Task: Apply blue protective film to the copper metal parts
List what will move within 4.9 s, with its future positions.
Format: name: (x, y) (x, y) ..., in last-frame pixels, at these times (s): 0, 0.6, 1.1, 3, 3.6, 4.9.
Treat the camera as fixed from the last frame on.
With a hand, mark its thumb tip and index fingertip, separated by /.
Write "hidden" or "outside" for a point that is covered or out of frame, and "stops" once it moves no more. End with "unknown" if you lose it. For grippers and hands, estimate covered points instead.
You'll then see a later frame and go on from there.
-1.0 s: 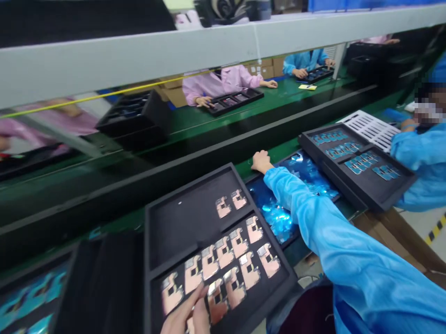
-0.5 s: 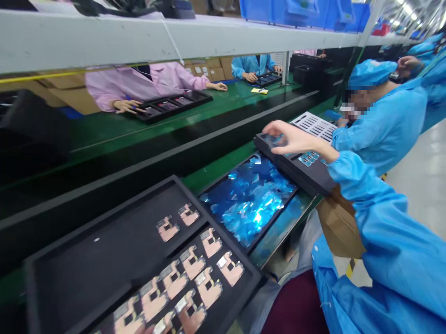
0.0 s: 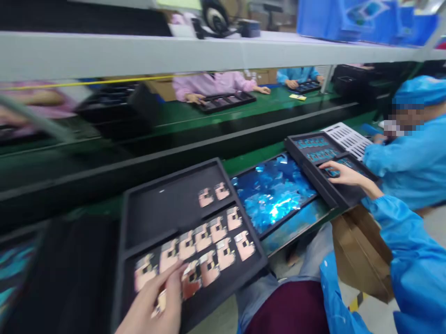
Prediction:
copper plate with peelable blue film: hidden hidden hidden (267, 172) hidden (263, 322)
small blue-filmed metal plate: hidden hidden (217, 164) (348, 179) (342, 182) (342, 182)
right hand: (328, 180)/(320, 169) (260, 164)/(251, 158) (226, 163)/(220, 160) (352, 180)/(346, 179) (358, 174)/(353, 174) (275, 297)/(268, 298)

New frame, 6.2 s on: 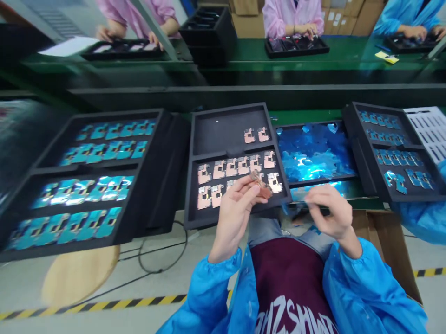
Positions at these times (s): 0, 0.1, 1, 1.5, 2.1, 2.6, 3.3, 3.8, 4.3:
copper plate with peelable blue film: (260, 183) (235, 179) (238, 136) stops
copper plate with peelable blue film: hidden hidden hidden (287, 105) (261, 177) (261, 190) (252, 190) (251, 187) (192, 168)
left hand: (261, 185)/(256, 179) (238, 183)/(231, 176) (234, 135)/(234, 133) (227, 135)/(227, 128) (260, 177)/(258, 174) (260, 195)/(259, 187) (247, 187)/(246, 183) (255, 188)/(249, 180) (196, 162)/(192, 163)
right hand: (311, 200)/(305, 202) (319, 176)/(317, 176) (282, 120)/(279, 113) (291, 111)/(290, 109) (260, 171)/(268, 169) (267, 184)/(257, 181) (273, 221)/(263, 227) (271, 211)/(264, 213) (317, 176)/(313, 174)

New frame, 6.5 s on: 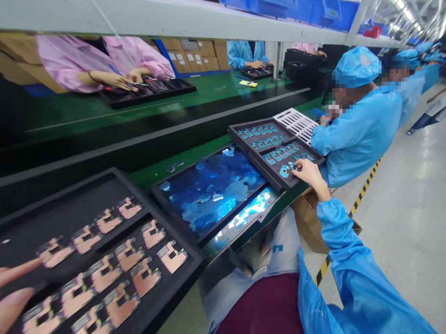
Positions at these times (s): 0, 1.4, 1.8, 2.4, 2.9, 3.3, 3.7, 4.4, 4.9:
copper plate with peelable blue film: hidden (117, 174) (130, 179) (153, 189) (177, 199) (195, 213) (136, 238) hidden hidden
small blue-filmed metal plate: hidden (175, 163) (222, 165) (285, 166) (281, 173) (283, 173) hidden hidden hidden
right hand: (293, 171)/(294, 167) (181, 160)/(175, 156) unknown

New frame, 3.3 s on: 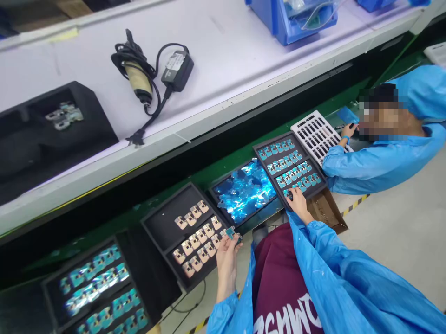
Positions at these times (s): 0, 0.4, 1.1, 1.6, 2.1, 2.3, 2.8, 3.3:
black foam tray of blue-filmed parts: (101, 299) (101, 299) (81, 312) (113, 293) (121, 291) (160, 262) (111, 289) (103, 305)
copper plate with peelable blue film: (232, 234) (214, 255) hidden hidden hidden hidden hidden hidden
left hand: (238, 234)/(231, 235) (208, 251)/(209, 255) outside outside outside outside/(120, 317) outside outside
right hand: (288, 196)/(287, 191) (269, 197)/(269, 187) (133, 306)/(145, 290) (148, 292)/(159, 280) (160, 282)/(175, 261) (198, 266)/(213, 246) (152, 290)/(159, 273) (144, 306)/(158, 278)

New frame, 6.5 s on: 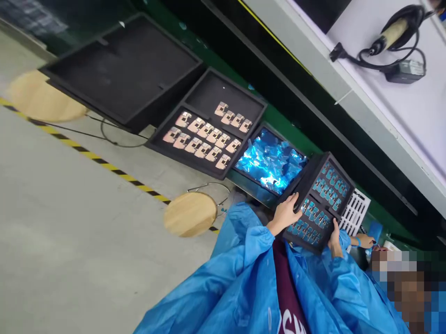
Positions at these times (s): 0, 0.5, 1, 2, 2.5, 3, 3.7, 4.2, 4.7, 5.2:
black foam tray of blue-filmed parts: (321, 203) (341, 210) (313, 203) (316, 203) (315, 201) (322, 202) stops
stack of black trays of blue-filmed parts: (301, 188) (325, 192) hidden hidden hidden hidden hidden hidden hidden hidden
copper plate with peelable blue film: hidden hidden hidden hidden hidden (256, 168) (268, 160) (264, 157) (266, 162) (270, 162)
left hand: (300, 211)/(299, 192) (317, 223)/(317, 198) (289, 206)/(294, 190) (295, 204)/(296, 190) (296, 195)/(291, 195) (255, 158)/(268, 160) (263, 157)/(270, 155) (263, 160)/(262, 156) (265, 163)/(264, 160) (266, 170)/(268, 164)
right hand: (332, 215)/(327, 214) (348, 220)/(344, 219) (330, 217)/(328, 217) (330, 214)/(325, 218) (333, 217)/(331, 218) (290, 213)/(299, 202) (265, 164)/(270, 160) (265, 159)/(266, 158) (269, 161)/(268, 163) (274, 168)/(271, 161)

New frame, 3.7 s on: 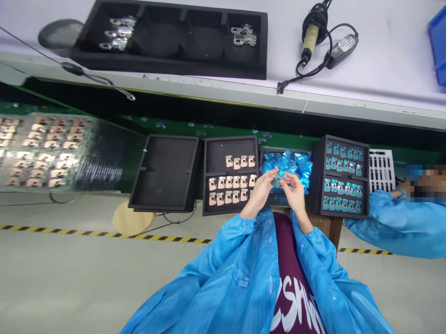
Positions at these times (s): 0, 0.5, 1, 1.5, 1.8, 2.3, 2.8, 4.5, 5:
copper plate with peelable blue film: (280, 176) (276, 177) (280, 180) (282, 179) (283, 179) (273, 175) (216, 173) (225, 161) (225, 161)
left hand: (276, 177)/(280, 171) (277, 179)/(274, 176) (279, 182)/(277, 179) (283, 186)/(282, 179) (281, 184)/(281, 178) (271, 172)/(273, 170) (219, 173)/(215, 171) (274, 135)/(273, 132) unknown
right hand: (280, 180)/(282, 174) (278, 178)/(278, 175) (281, 179)/(281, 179) (287, 181)/(282, 178) (287, 188)/(280, 185) (284, 203)/(275, 200) (282, 178)/(279, 177) unknown

